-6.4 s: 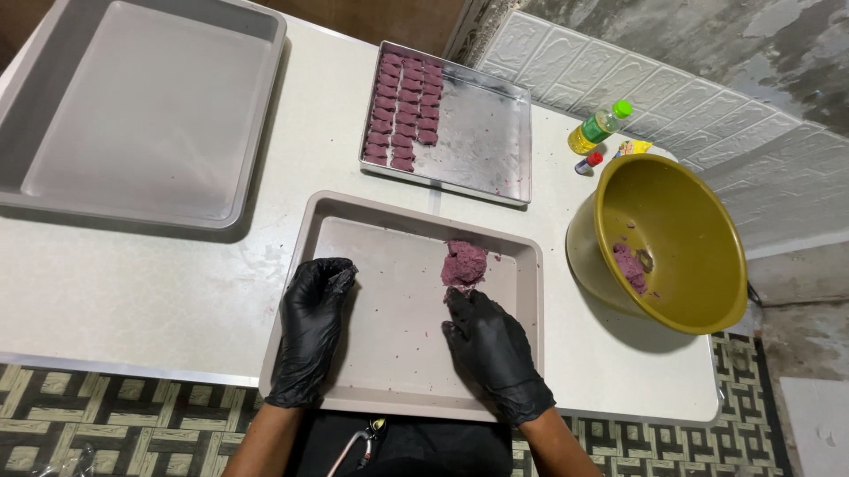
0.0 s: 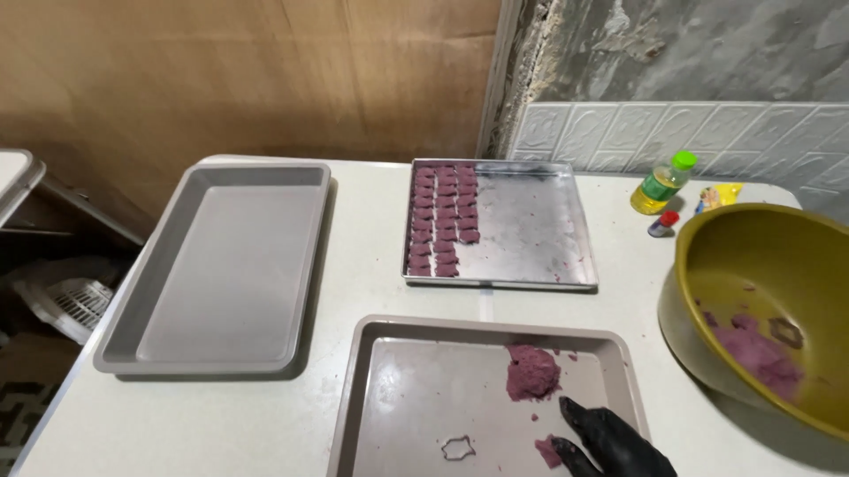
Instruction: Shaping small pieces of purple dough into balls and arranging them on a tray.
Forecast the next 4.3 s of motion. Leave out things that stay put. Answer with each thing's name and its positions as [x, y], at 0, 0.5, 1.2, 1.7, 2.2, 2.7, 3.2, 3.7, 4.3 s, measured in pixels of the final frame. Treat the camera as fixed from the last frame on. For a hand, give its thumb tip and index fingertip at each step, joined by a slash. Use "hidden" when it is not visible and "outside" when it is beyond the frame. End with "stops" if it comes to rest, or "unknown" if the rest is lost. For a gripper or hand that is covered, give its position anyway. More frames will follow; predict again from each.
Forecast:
small metal cookie cutter: [458, 449] [458, 449] [458, 449] [467, 421] [469, 417] [472, 417] [474, 417] [466, 422] [465, 424]
small purple dough piece: [548, 450] [548, 450] [541, 420] [495, 424] [464, 421] [459, 424] [467, 418] [456, 425] hidden

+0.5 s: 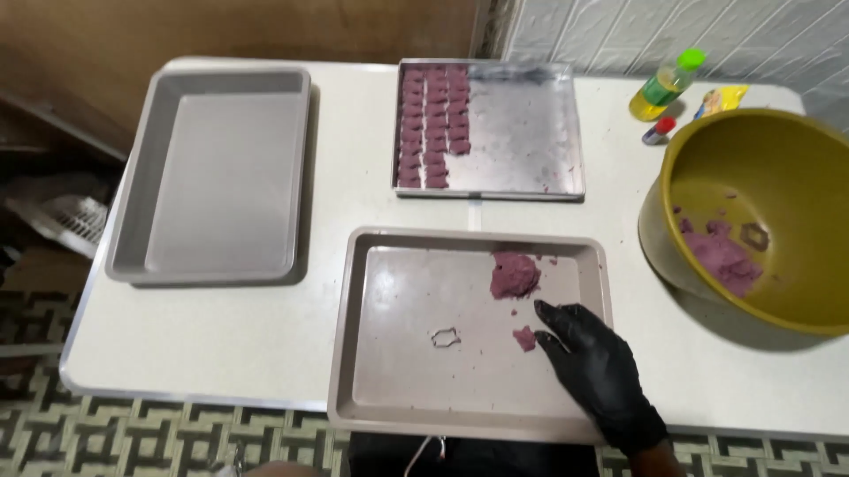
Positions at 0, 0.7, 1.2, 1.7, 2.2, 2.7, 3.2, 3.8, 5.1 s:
small purple dough piece: [525, 338] [515, 339] [473, 344] [446, 342] [443, 344] [450, 338] [439, 345] hidden [446, 339]
right hand: [538, 340]/[535, 309] [519, 350]/[508, 328] [477, 351]/[477, 327] [465, 339]/[456, 326] [470, 340]/[462, 339] [485, 330]/[483, 313] [460, 341]/[453, 329] [464, 338]/[460, 335] [480, 345]/[470, 333]

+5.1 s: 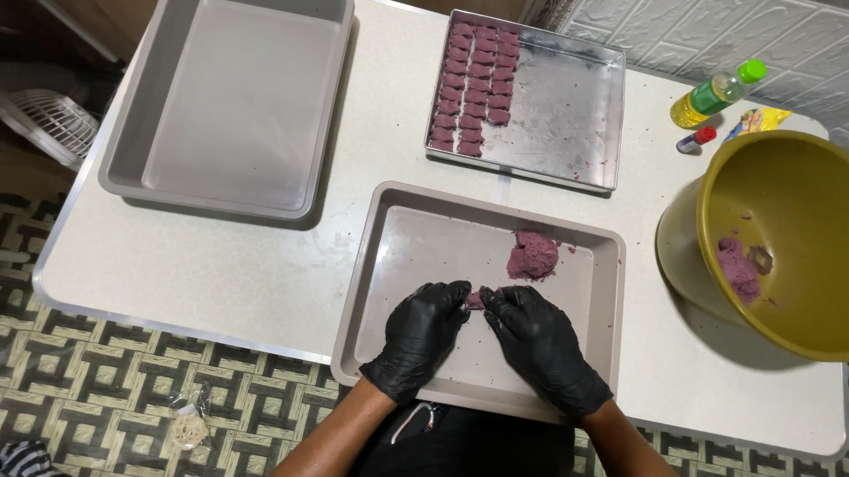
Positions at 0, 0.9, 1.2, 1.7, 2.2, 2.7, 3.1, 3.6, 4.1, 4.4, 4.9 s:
left hand: [464, 311]/[468, 300] [466, 320]/[470, 294] [472, 313]/[472, 300] [474, 322]/[473, 302] [468, 337]/[469, 308] [476, 316]/[469, 298] [473, 309]/[468, 304] [470, 319]/[468, 302] [469, 323]/[466, 300] [467, 313]/[467, 306] [467, 312]/[468, 305]
right hand: [491, 313]/[484, 301] [479, 323]/[500, 294] [488, 310]/[491, 297] [489, 299]/[490, 293] [499, 317]/[483, 296] [484, 306]/[480, 289] [483, 308]/[487, 297] [493, 326]/[482, 301] [485, 333]/[473, 305] [488, 327]/[477, 299] [481, 334]/[472, 312]

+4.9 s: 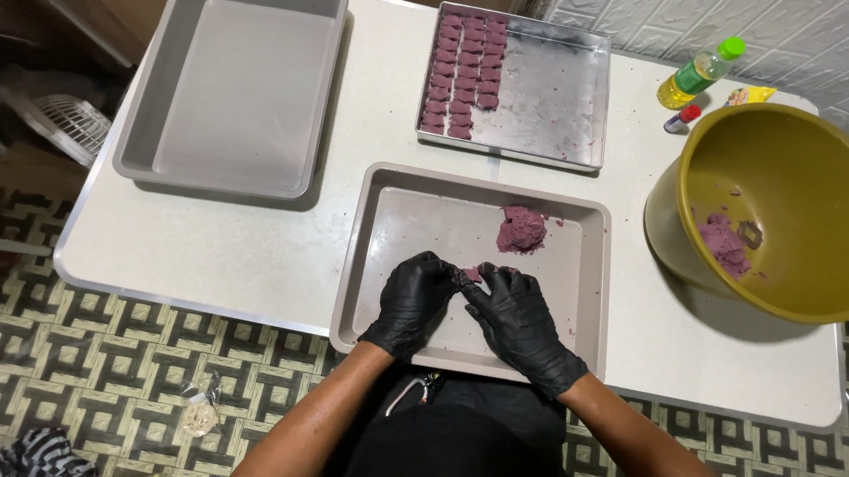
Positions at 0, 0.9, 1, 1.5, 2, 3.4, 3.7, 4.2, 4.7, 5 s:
left hand: [457, 285]/[458, 279] [467, 292]/[465, 271] [466, 292]/[465, 271] [467, 287]/[464, 275] [464, 289]/[462, 276] [462, 289]/[454, 278] [465, 291]/[454, 277] [463, 292]/[457, 273] [462, 295]/[453, 247] [463, 295]/[457, 248]
right hand: [470, 306]/[462, 285] [481, 307]/[475, 274] [484, 301]/[485, 257] [473, 289]/[469, 272] [494, 282]/[484, 269] [494, 305]/[473, 280] [493, 303]/[470, 277] [472, 309]/[470, 266] [469, 312]/[462, 269] [474, 312]/[472, 264]

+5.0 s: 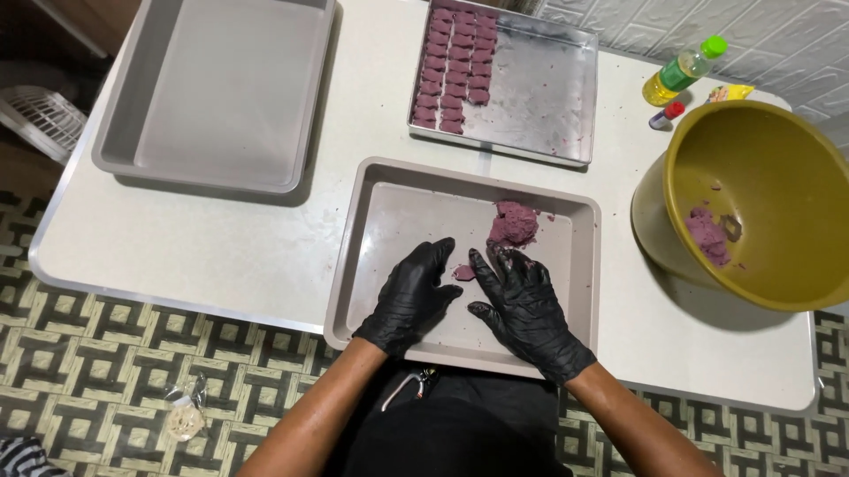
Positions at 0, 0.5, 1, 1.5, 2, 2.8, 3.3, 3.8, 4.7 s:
left hand: [460, 286]/[454, 239] [454, 283]/[486, 253] [459, 285]/[479, 261] [474, 283]/[473, 257] [477, 276]/[472, 260] [476, 285]/[477, 261] [479, 280]/[472, 271] [476, 280]/[473, 268] [472, 273]/[472, 256]
right hand: [470, 302]/[469, 254] [485, 294]/[490, 259] [475, 305]/[478, 273] [472, 304]/[472, 269] [473, 302]/[475, 266] [471, 303]/[479, 267] [467, 298]/[477, 266] [468, 297]/[477, 265] [468, 297]/[471, 270]

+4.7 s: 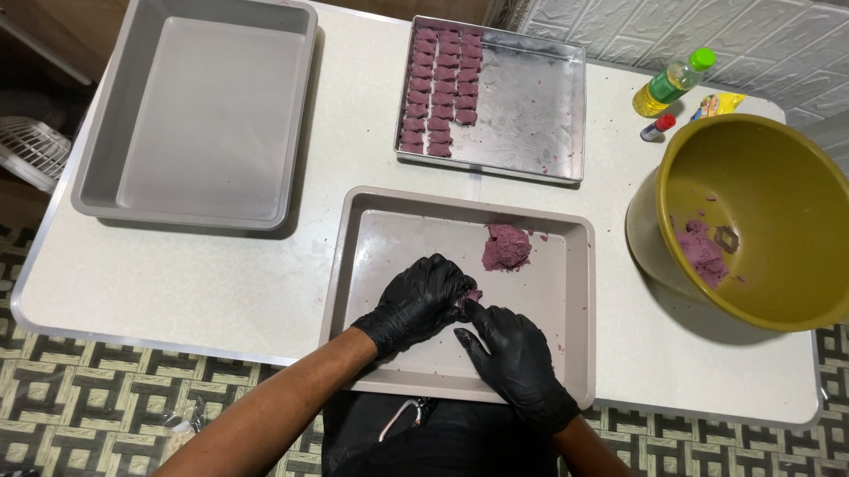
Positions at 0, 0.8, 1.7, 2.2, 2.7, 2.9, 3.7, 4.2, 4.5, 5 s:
small metal cookie cutter: [466, 301] [468, 300] [431, 241] [433, 242] [436, 242] [438, 241] [394, 221] [412, 256] [462, 299] [470, 300]
small purple dough piece: [470, 297] [470, 300] [470, 309] [489, 192] [463, 123] [460, 121] [465, 128] stops
left hand: [465, 303]/[465, 286] [476, 313]/[473, 284] [446, 249]/[429, 228] [449, 247]/[432, 227] [453, 251]/[434, 232] [453, 249]/[439, 233] [416, 225]/[392, 206] [435, 268]/[413, 244] [478, 323]/[467, 280] [469, 321]/[468, 287]
right hand: [462, 330]/[464, 303] [481, 315]/[485, 291] [472, 317]/[467, 301] [474, 216]/[471, 188] [462, 130]/[467, 120] [460, 122]/[463, 121] [474, 274]/[468, 252] [509, 324]/[505, 312] [534, 264]/[538, 243] [521, 264]/[527, 250]

